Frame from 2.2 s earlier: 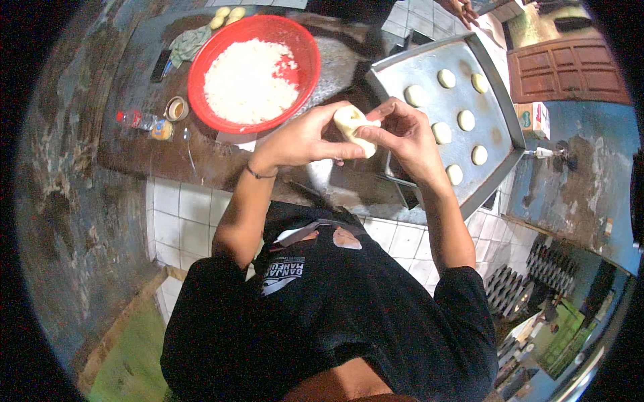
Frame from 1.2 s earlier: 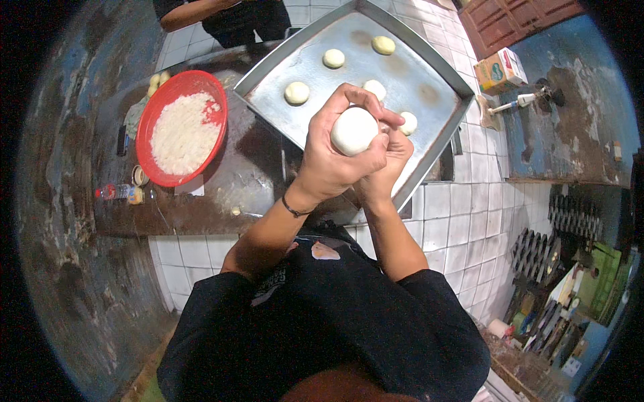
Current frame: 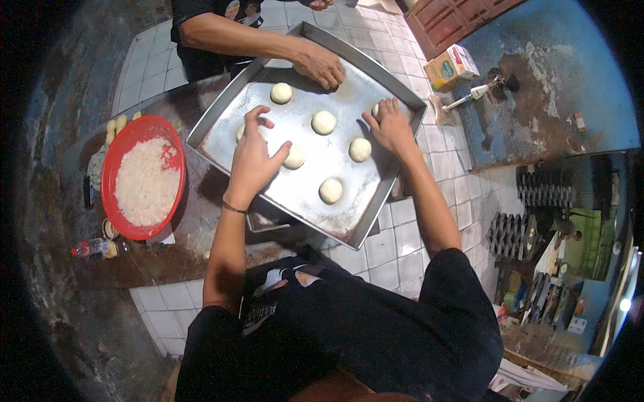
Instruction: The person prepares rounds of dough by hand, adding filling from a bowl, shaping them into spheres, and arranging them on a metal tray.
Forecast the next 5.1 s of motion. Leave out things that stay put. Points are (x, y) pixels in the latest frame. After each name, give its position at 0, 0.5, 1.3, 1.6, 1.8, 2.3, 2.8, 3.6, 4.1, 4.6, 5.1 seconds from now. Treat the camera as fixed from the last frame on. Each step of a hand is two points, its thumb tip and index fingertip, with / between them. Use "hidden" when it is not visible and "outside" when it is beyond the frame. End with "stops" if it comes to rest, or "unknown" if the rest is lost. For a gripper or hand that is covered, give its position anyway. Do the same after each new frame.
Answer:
shiny metal baking tray: (310, 134) (310, 134) (322, 141) (376, 162) (369, 158) (304, 147) (292, 136) stops
pale dough ball: hidden hidden hidden (303, 174) (301, 176) (241, 265) (170, 221) (139, 263) (130, 268) (122, 233) (116, 238)
left hand: (287, 144)/(264, 108) (276, 138)/(260, 115) (279, 171)/(269, 156) (308, 149)/(296, 128) (302, 155)/(294, 133) (279, 197)/(274, 181) (146, 202)/(160, 216) (140, 261)/(134, 256) (131, 269)/(124, 267) (134, 236)/(124, 223) (117, 252)/(116, 234)
right hand: (364, 117)/(381, 102) (359, 106)/(372, 92) (312, 270)/(306, 249) (319, 176)/(314, 157) (301, 160)/(294, 142) (245, 277)/(235, 257) (169, 238)/(169, 219) (138, 225)/(131, 215) (139, 211)/(140, 209) (128, 234)/(116, 239) (113, 241)/(118, 228)

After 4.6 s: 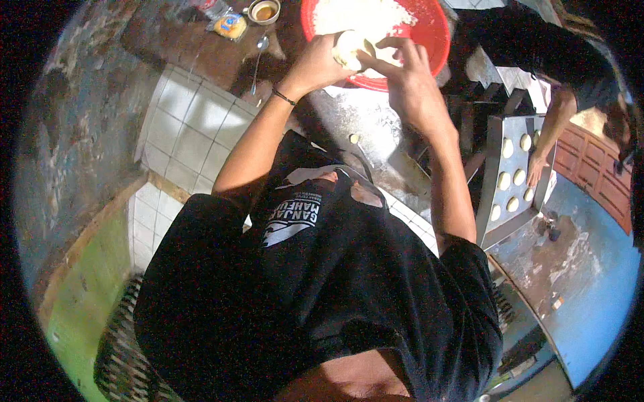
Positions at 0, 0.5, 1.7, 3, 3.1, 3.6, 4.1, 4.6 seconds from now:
pale dough ball: (351, 50) (407, 77) (496, 140) (479, 177) stops
pale dough ball: hidden hidden hidden (496, 189) (496, 189) (498, 193) (482, 136) (356, 91)
left hand: (365, 70)/(360, 45) (420, 103)/(424, 82) (514, 183)/(532, 155) (478, 168)/(490, 140) (480, 167)/(491, 141) (507, 184)/(502, 172) (491, 111)/(479, 122) (359, 108)/(355, 84)
right hand: (391, 76)/(367, 57) (428, 89)/(427, 79) (488, 163)/(493, 141) (473, 184)/(487, 155) (481, 187)/(492, 165) (497, 194)/(498, 186) (483, 113)/(479, 117) (362, 45)/(364, 40)

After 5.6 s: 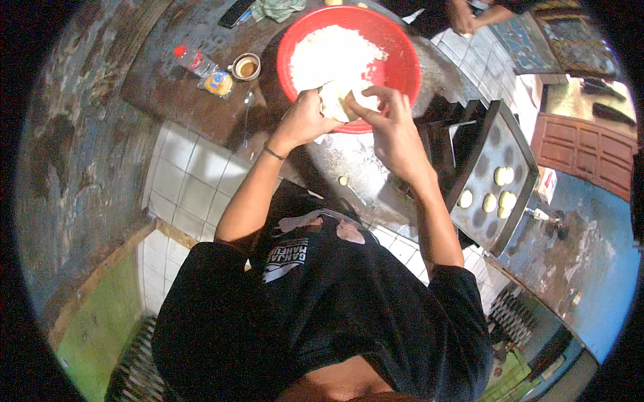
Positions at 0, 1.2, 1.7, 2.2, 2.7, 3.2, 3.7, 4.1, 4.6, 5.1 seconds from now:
pale dough ball: (340, 100) (416, 128) (480, 178) (493, 188) (488, 175) (484, 164) stops
pale dough ball: (489, 203) (489, 203) (489, 203) (489, 203) (489, 203) (490, 202) (491, 183) (417, 135) (293, 133) (267, 114)
left hand: (347, 120)/(343, 97) (436, 124)/(433, 111) (501, 213)/(513, 180) (493, 195)/(509, 173) (466, 155)/(471, 121) (474, 165)/(478, 140) (490, 156)/(475, 166) (383, 91)/(397, 97) (301, 139)/(296, 124) (282, 123)/(279, 112)
right hand: (367, 135)/(353, 100) (428, 143)/(428, 130) (476, 202)/(470, 181) (496, 201)/(507, 184) (462, 166)/(479, 147) (484, 206)/(490, 192) (479, 188)/(481, 175) (431, 120)/(417, 121) (311, 91)/(313, 79) (317, 83)/(317, 83)

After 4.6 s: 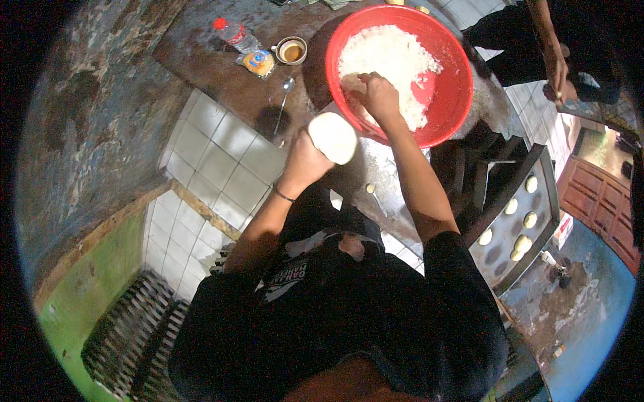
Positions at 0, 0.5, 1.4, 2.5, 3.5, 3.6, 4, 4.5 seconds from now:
pale dough ball: (332, 138) (307, 110) (448, 172) (514, 256) (484, 284) (484, 289) (507, 289) (496, 258)
left hand: (339, 145)/(336, 127) (321, 122)/(320, 109) (444, 193)/(455, 171) (517, 249)/(520, 242) (497, 304)/(503, 291) (496, 317)/(506, 308) (508, 315)/(529, 302) (489, 266)/(509, 247)
right hand: (356, 91)/(361, 79) (364, 83)/(364, 83) (450, 215)/(479, 169) (508, 272)/(534, 256) (479, 300)/(487, 282) (472, 302)/(490, 277) (488, 310)/(493, 297) (495, 270)/(504, 259)

